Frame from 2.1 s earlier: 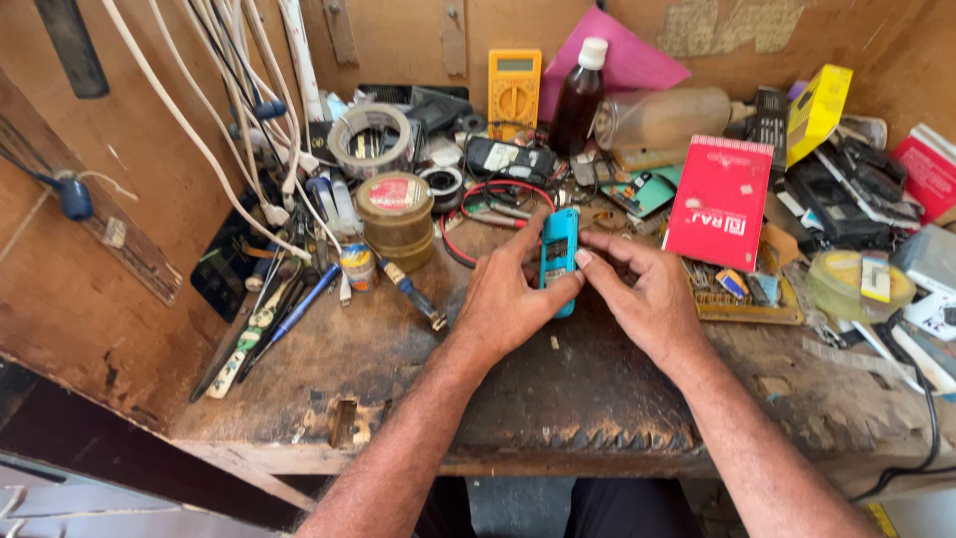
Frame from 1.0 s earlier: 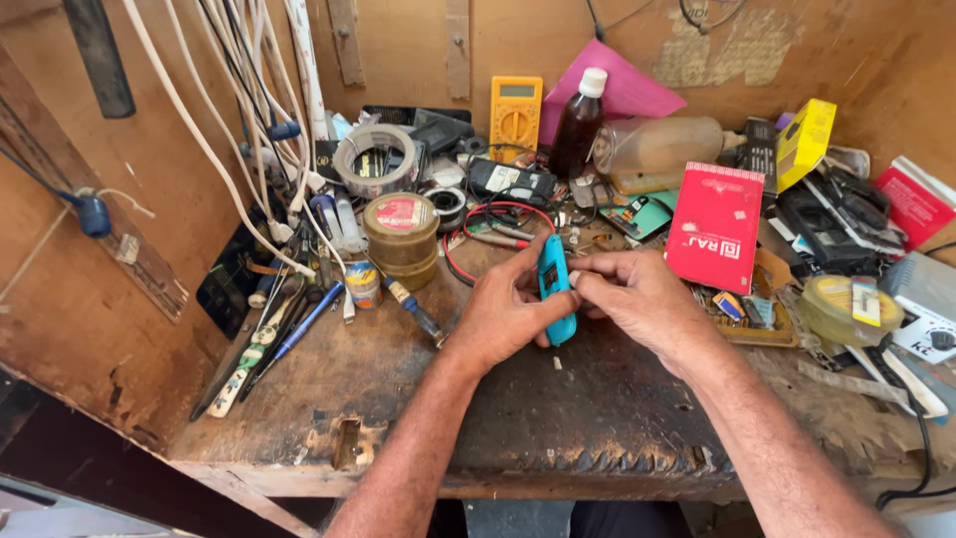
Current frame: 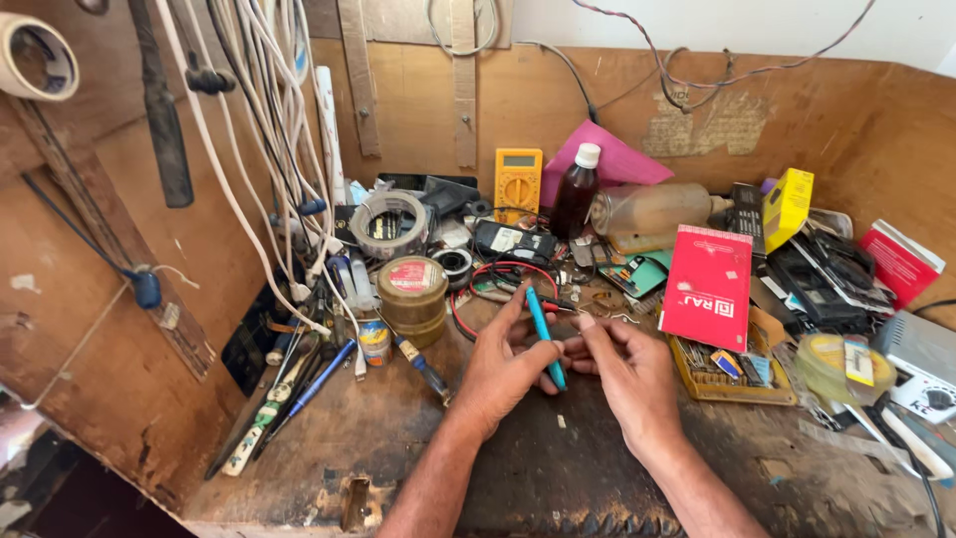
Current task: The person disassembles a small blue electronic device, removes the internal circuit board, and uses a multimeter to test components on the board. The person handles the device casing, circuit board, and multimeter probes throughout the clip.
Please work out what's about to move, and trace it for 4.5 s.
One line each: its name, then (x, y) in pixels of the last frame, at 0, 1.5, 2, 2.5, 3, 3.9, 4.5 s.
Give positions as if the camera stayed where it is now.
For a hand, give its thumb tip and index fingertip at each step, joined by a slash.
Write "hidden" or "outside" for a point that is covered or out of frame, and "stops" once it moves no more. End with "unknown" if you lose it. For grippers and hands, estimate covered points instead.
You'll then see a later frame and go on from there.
blue phone casing: (545, 338) (563, 378) (568, 370) (572, 372) (555, 321) (547, 320) (566, 358)
black phone front cover with keypad: hidden (557, 339) (558, 330) (560, 332) (571, 322) (563, 321) (557, 313)
red RAJ booklet: (708, 287) (708, 287) (708, 287) (708, 287) (708, 287) (869, 228) (846, 250)
left hand: (554, 346)/(527, 283) (549, 359)/(543, 325) (551, 362)/(546, 320) (550, 353)/(541, 312) (576, 335)/(536, 287) (564, 327)/(534, 293) (555, 331)/(530, 282)
right hand: (586, 319)/(569, 330) (570, 357)/(586, 324) (566, 362)/(583, 313) (590, 351)/(589, 318) (623, 344)/(633, 319) (900, 243)/(897, 241) (863, 284)/(873, 259)

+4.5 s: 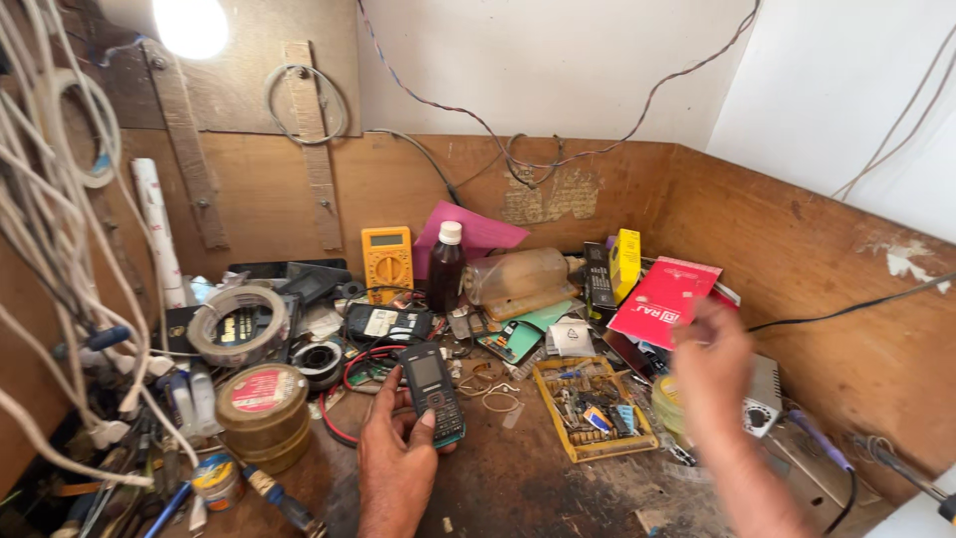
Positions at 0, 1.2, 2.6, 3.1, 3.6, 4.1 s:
blue phone casing: (447, 439) (452, 457) (447, 408) stops
black phone front cover with keypad: (433, 393) (425, 417) (440, 417) stops
red RAJ booklet: (665, 303) (639, 322) stops
left hand: (432, 413)/(403, 363) (448, 407)/(414, 379) (440, 385)/(428, 364) stops

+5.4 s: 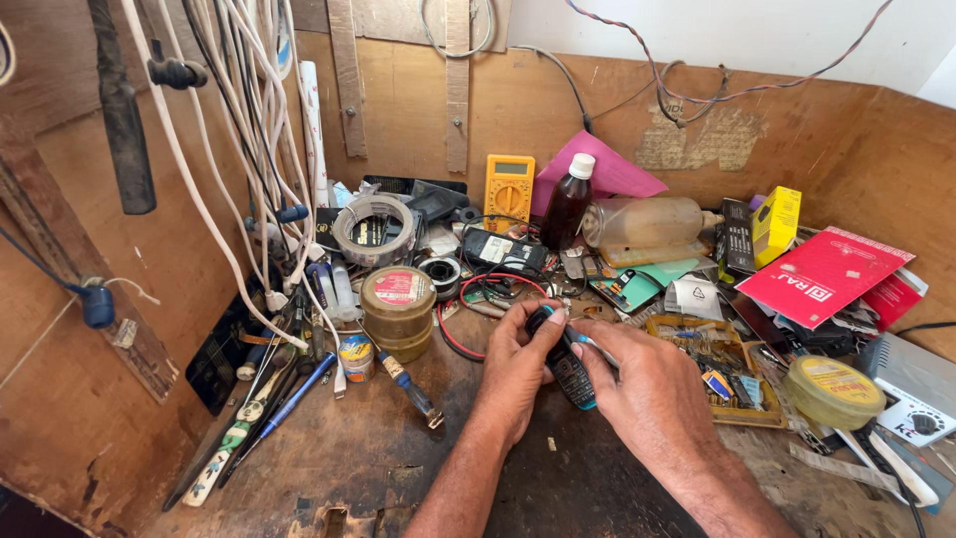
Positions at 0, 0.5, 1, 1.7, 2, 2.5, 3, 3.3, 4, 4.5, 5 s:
flat metal pry tool: (599, 351) (610, 355) (609, 387) (615, 387) (614, 388) (620, 369) (646, 363) (627, 377) (618, 375) (624, 370) (638, 336)
left hand: (557, 314)/(560, 309) (525, 307)/(537, 306) (556, 320)/(572, 302) (555, 324)/(565, 292) (554, 322)/(558, 292) (557, 326)/(547, 288) (554, 324)/(545, 295) (566, 315)/(538, 287) (581, 326)/(547, 277) (594, 355)/(547, 282) (590, 353)/(547, 282)
right hand: (578, 348)/(578, 323) (584, 373)/(591, 353) (577, 399)/(584, 358) (577, 399)/(592, 360) (574, 397)/(590, 356) (573, 382)/(593, 347) (591, 373)/(593, 359) (589, 377)/(604, 368) (593, 378)/(593, 349) (599, 368)/(613, 317) (597, 351)/(595, 337)

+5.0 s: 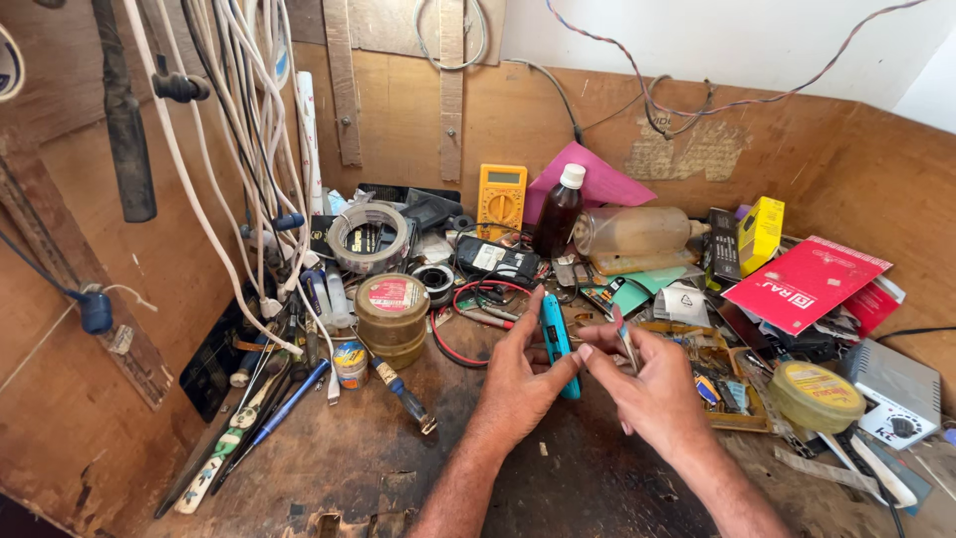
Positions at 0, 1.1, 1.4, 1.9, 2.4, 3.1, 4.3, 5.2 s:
flat metal pry tool: (627, 342) (601, 322) (599, 328) (604, 324) (627, 316) (597, 356) (584, 342) (586, 336)
left hand: (581, 359)/(539, 289) (582, 377)/(545, 289) (579, 372)/(549, 286) (585, 382)/(550, 294) (583, 373)/(541, 287) stops
right hand: (588, 356)/(585, 343) (573, 332)/(562, 287) (575, 358)/(565, 288) (572, 323)/(562, 300) (620, 318)/(596, 332) (592, 355)/(597, 337) (585, 347)/(585, 343) (585, 343)/(588, 332)

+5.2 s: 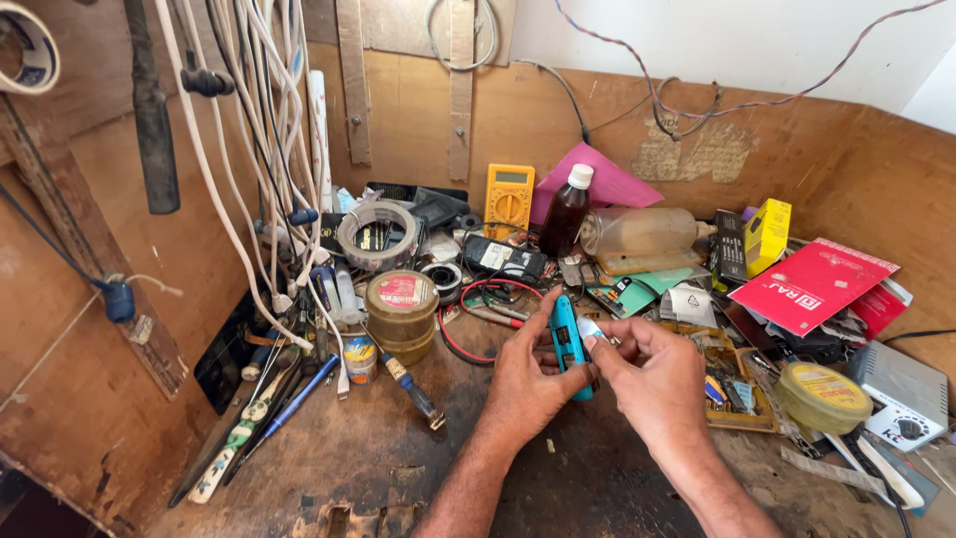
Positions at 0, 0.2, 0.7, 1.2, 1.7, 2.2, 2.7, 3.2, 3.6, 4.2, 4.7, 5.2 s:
flat metal pry tool: (595, 335) (608, 348) (607, 334) (600, 329) (610, 339) (619, 347) hidden hidden hidden hidden hidden hidden
left hand: (595, 369)/(556, 289) (595, 370)/(558, 286) (591, 376)/(558, 286) (592, 374)/(560, 287) (589, 371)/(560, 289) (591, 375)/(556, 288) (583, 357)/(540, 280) (582, 361)/(540, 291) (584, 359)/(544, 295) (601, 349)/(567, 306) (596, 354)/(557, 298) (586, 357)/(554, 305)
right hand: (594, 341)/(596, 331) (598, 347)/(608, 332) (602, 337)/(608, 324) (594, 331)/(601, 315) (584, 329)/(591, 313) (623, 348)/(632, 343) (588, 350)/(578, 334) (597, 363)/(574, 340) (598, 363)/(577, 344) (623, 358)/(584, 354) (615, 362)/(580, 350) (607, 366)/(578, 351)

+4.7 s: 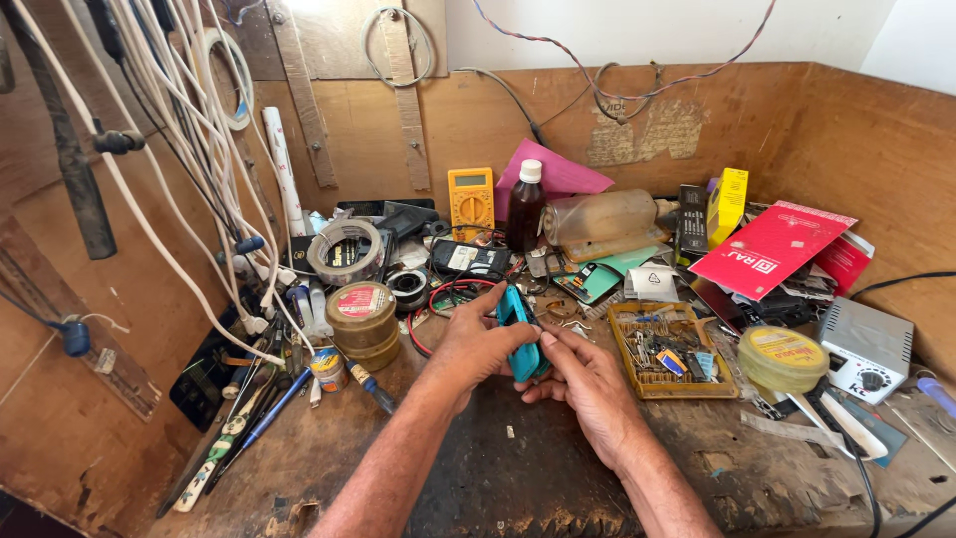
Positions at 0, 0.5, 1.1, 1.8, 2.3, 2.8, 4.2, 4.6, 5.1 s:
blue phone casing: (517, 332) (509, 337) (493, 340) (472, 311) (449, 318) stops
phone circuit board: hidden (532, 343) (527, 337) (546, 327) (534, 329) (519, 334) (487, 348) (488, 333) (499, 339)
black phone front cover with keypad: (539, 347) (536, 336) (539, 333) hidden hidden hidden (563, 309) stops
left hand: (533, 330)/(502, 284) (522, 334)/(500, 291) (501, 336)/(488, 292) (465, 311)/(459, 286) (501, 327)/(498, 306) (499, 329)/(501, 310) (466, 319)/(484, 303) (494, 321)/(477, 299) (487, 326)/(493, 312)
right hand: (549, 336)/(523, 330) (544, 340)/(523, 330) (553, 336)/(525, 343) (578, 331)/(542, 338) (565, 335)/(539, 334) (539, 347)/(529, 327) (571, 336)/(584, 308) (505, 384)/(507, 349) (536, 361)/(532, 339)

